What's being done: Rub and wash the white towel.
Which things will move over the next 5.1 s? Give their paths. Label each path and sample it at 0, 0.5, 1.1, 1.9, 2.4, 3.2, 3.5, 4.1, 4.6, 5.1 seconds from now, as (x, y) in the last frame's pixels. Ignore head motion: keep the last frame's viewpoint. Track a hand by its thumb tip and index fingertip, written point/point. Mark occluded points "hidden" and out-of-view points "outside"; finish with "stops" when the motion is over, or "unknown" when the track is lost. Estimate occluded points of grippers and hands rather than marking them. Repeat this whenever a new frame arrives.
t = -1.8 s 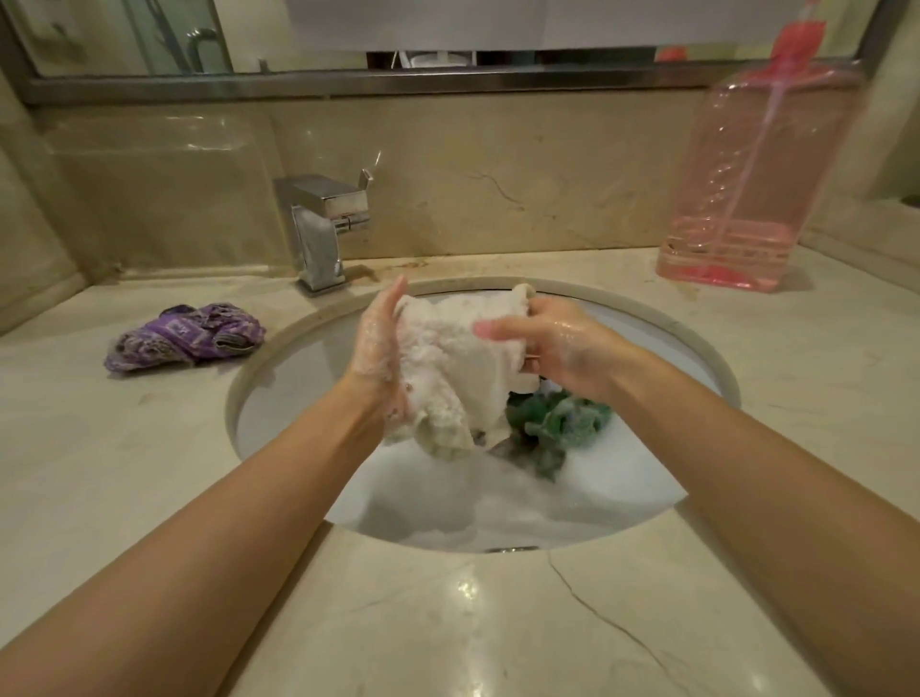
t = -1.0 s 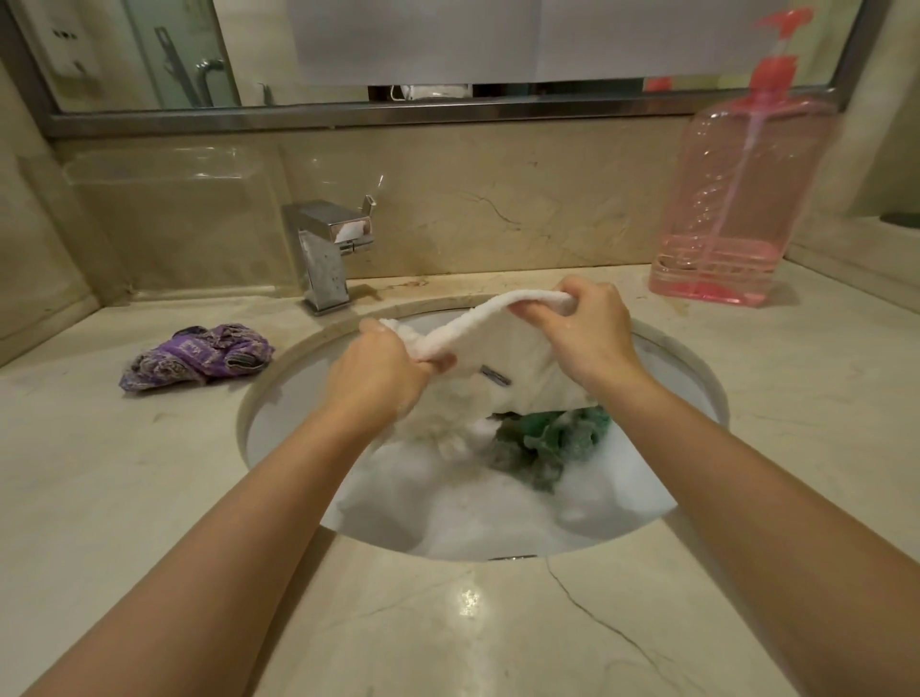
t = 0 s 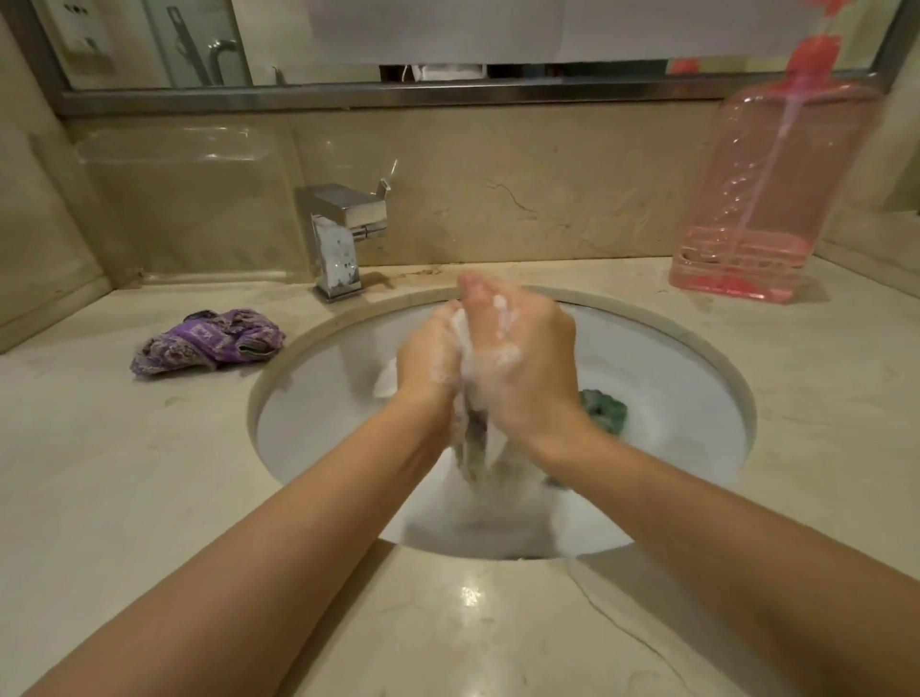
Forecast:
white towel with purple embroidery: (474, 431) (494, 427) (506, 377) (518, 311) (482, 384) (500, 346) (518, 371) (498, 368) (482, 405) (514, 400)
left hand: (467, 297)/(497, 316) (480, 302)/(500, 340) (456, 302)/(449, 322) (519, 277)/(535, 315) (475, 377)/(482, 347) (489, 334)/(435, 240) (524, 346)/(507, 238) (465, 315)/(476, 352) (459, 363)/(479, 388) (469, 382)/(522, 305)
right hand: (475, 265)/(459, 314) (506, 282)/(516, 332) (523, 288)/(522, 298) (517, 261)/(515, 237) (595, 351)/(586, 335) (497, 296)/(454, 323) (487, 303)/(445, 353) (504, 317)/(506, 356) (481, 322)/(504, 368) (485, 400)/(466, 382)

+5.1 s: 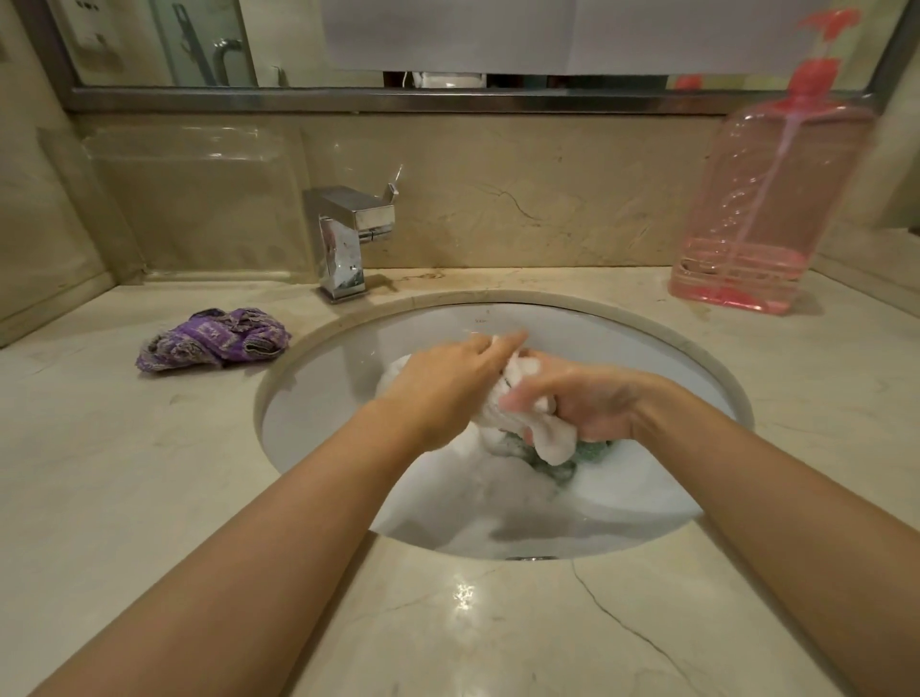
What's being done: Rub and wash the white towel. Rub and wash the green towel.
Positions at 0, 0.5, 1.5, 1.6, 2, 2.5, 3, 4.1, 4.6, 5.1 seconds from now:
white towel with purple embroidery: (517, 405) (484, 405) (500, 382) (493, 384) (480, 399) (457, 407) (385, 381) (192, 372) stops
green towel: (561, 460) (561, 460) (561, 460) (561, 460) (561, 460) (561, 460) (561, 460) (561, 460) (561, 460) (556, 421)
left hand: (472, 386)/(527, 312) (462, 441)/(454, 433) (466, 402)/(521, 316) (478, 401)/(528, 314) (468, 432)/(464, 420) (435, 464)/(450, 443) (362, 353)/(353, 348) (394, 160)/(385, 141) (377, 200)/(373, 193) (382, 253)/(380, 253)
right hand: (490, 404)/(471, 386) (492, 398)/(488, 377) (485, 426)/(467, 398) (473, 431)/(469, 406) (494, 405)/(497, 382) (493, 426)/(489, 397) (387, 414)/(385, 342) (555, 471)/(557, 470) (556, 475)/(557, 476) (555, 455)/(552, 423)

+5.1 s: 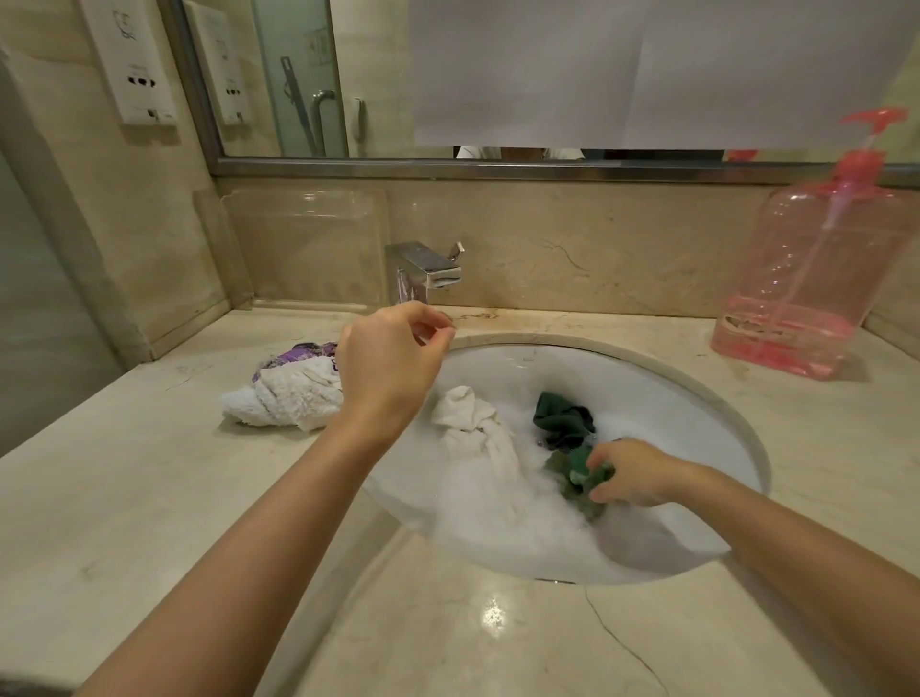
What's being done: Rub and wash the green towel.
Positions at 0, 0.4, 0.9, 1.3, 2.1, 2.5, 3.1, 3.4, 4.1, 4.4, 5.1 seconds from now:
green towel: (579, 474) (571, 472) (566, 476) (558, 472) (537, 445) (519, 475) (505, 517) (510, 523) (504, 485) (510, 481) (518, 455)
left hand: (451, 319)/(449, 318) (465, 330)/(451, 301) (466, 318)/(456, 305) (501, 473)/(482, 416) (530, 394)/(523, 396) (509, 346)/(530, 366) (524, 396)/(535, 420) (506, 391)/(521, 404) (520, 383)/(549, 419) (527, 399)/(515, 408) (510, 381)/(517, 411)
right hand: (585, 492)/(586, 461) (585, 523)/(589, 461) (587, 524)/(587, 466) (550, 443)/(555, 441) (579, 349)/(565, 364) (545, 340)/(542, 379) (515, 373)/(514, 414) (496, 378)/(500, 411) (535, 400)/(528, 417) (527, 396)/(521, 391) (549, 384)/(541, 350)

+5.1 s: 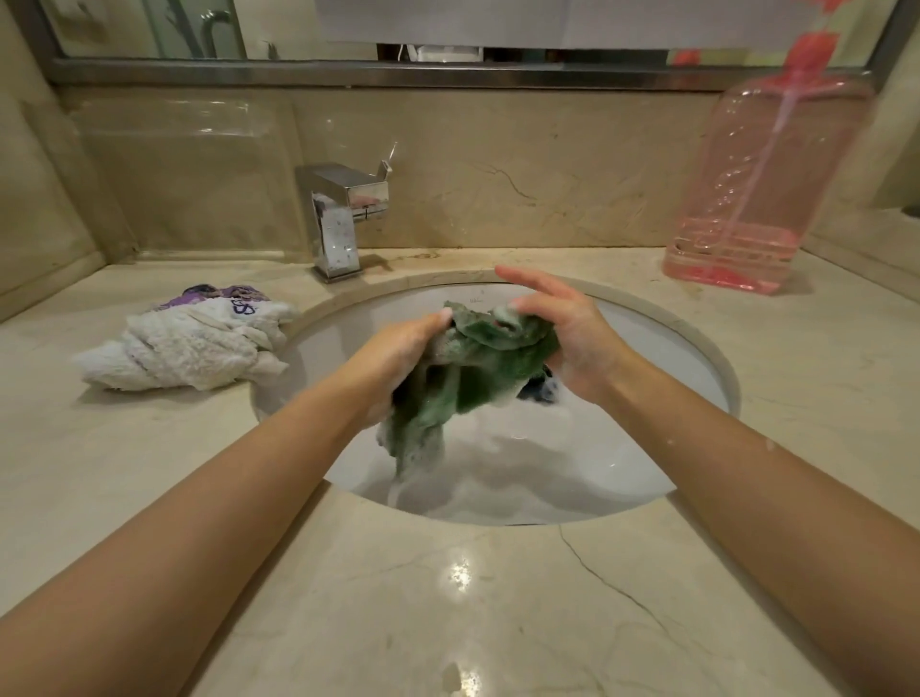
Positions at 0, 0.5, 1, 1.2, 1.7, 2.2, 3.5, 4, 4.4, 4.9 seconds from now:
green towel: (467, 371) (453, 390) (486, 399) (479, 413) (471, 401) (465, 389) (458, 385) (495, 378) (504, 381) (498, 346)
left hand: (455, 310)/(466, 346) (446, 354)/(438, 332) (487, 305)/(519, 329) (475, 328)/(495, 338) (443, 334)/(479, 354) (435, 290)/(460, 357) (451, 345)/(469, 346) (463, 317)/(478, 344) (474, 357)/(462, 355) (444, 307)/(432, 329)
right hand: (500, 310)/(488, 273) (500, 370)/(495, 364) (475, 278)/(484, 309) (473, 300)/(481, 338) (482, 322)/(481, 337) (465, 338)/(466, 351) (466, 312)/(479, 341) (507, 353)/(491, 353) (473, 367)/(479, 382) (511, 294)/(513, 315)

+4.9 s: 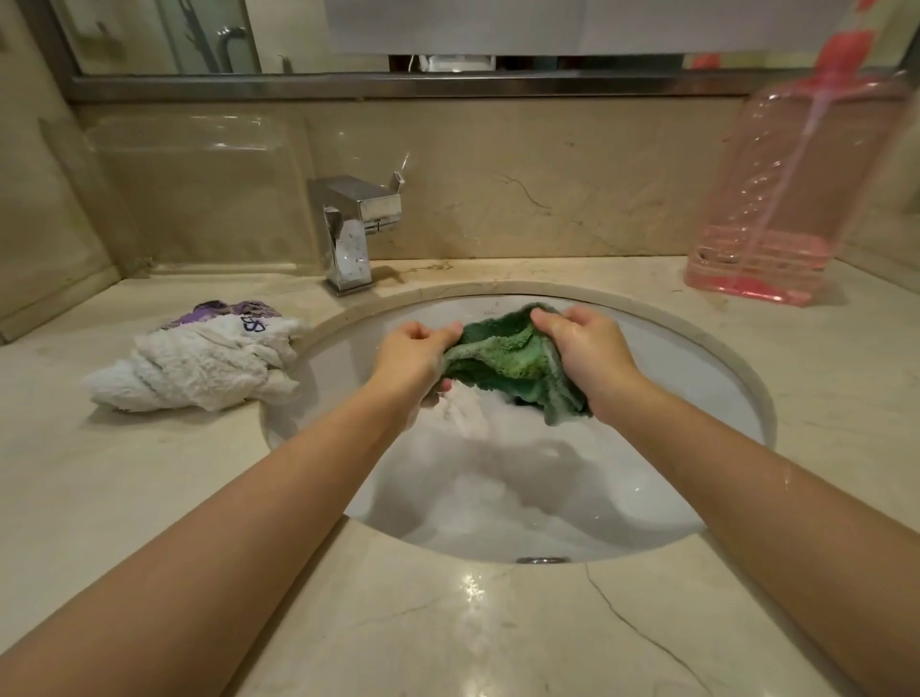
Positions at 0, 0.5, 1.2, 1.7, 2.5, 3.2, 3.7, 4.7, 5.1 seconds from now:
green towel: (515, 362) (479, 416) (508, 382) (517, 367) (497, 439) (506, 424) (504, 406) (511, 418) (511, 432)
left hand: (458, 322)/(447, 344) (460, 337)/(487, 344) (485, 302)/(467, 301) (473, 389)/(485, 369) (487, 346)/(520, 361) (500, 321)/(527, 362) (455, 322)/(482, 353) (495, 367)/(503, 370) (492, 294)/(525, 338)
right hand: (529, 308)/(530, 330) (462, 324)/(480, 364) (519, 354)/(490, 365) (548, 288)/(543, 323) (483, 325)/(486, 363) (519, 323)/(509, 359) (555, 298)/(533, 332) (519, 339)/(513, 386) (478, 295)/(475, 347)

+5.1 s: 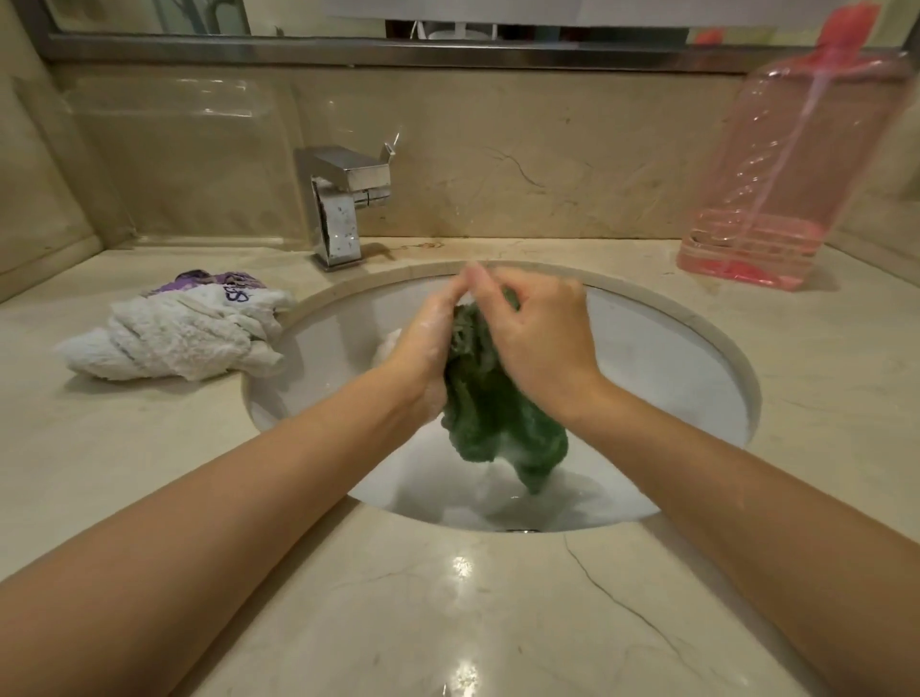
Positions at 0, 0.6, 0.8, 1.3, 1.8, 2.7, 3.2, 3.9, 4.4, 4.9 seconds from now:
green towel: (496, 407) (492, 445) (480, 445) (486, 446) (488, 406) (474, 397) (447, 450) (464, 456) (460, 394) (470, 363)
left hand: (480, 268)/(513, 314) (457, 312)/(480, 328) (461, 334)/(487, 332) (451, 303)/(494, 317) (425, 274)/(483, 315) (483, 286)/(485, 321) (450, 322)/(464, 319) (418, 285)/(400, 292) (450, 260)/(492, 320) (465, 298)/(484, 346)
right hand: (465, 266)/(461, 320) (452, 290)/(458, 353) (443, 295)/(461, 356) (441, 288)/(447, 343) (469, 339)/(473, 355) (476, 293)/(490, 331) (439, 313)/(449, 336) (446, 313)/(462, 341) (452, 294)/(447, 322) (476, 302)/(464, 305)

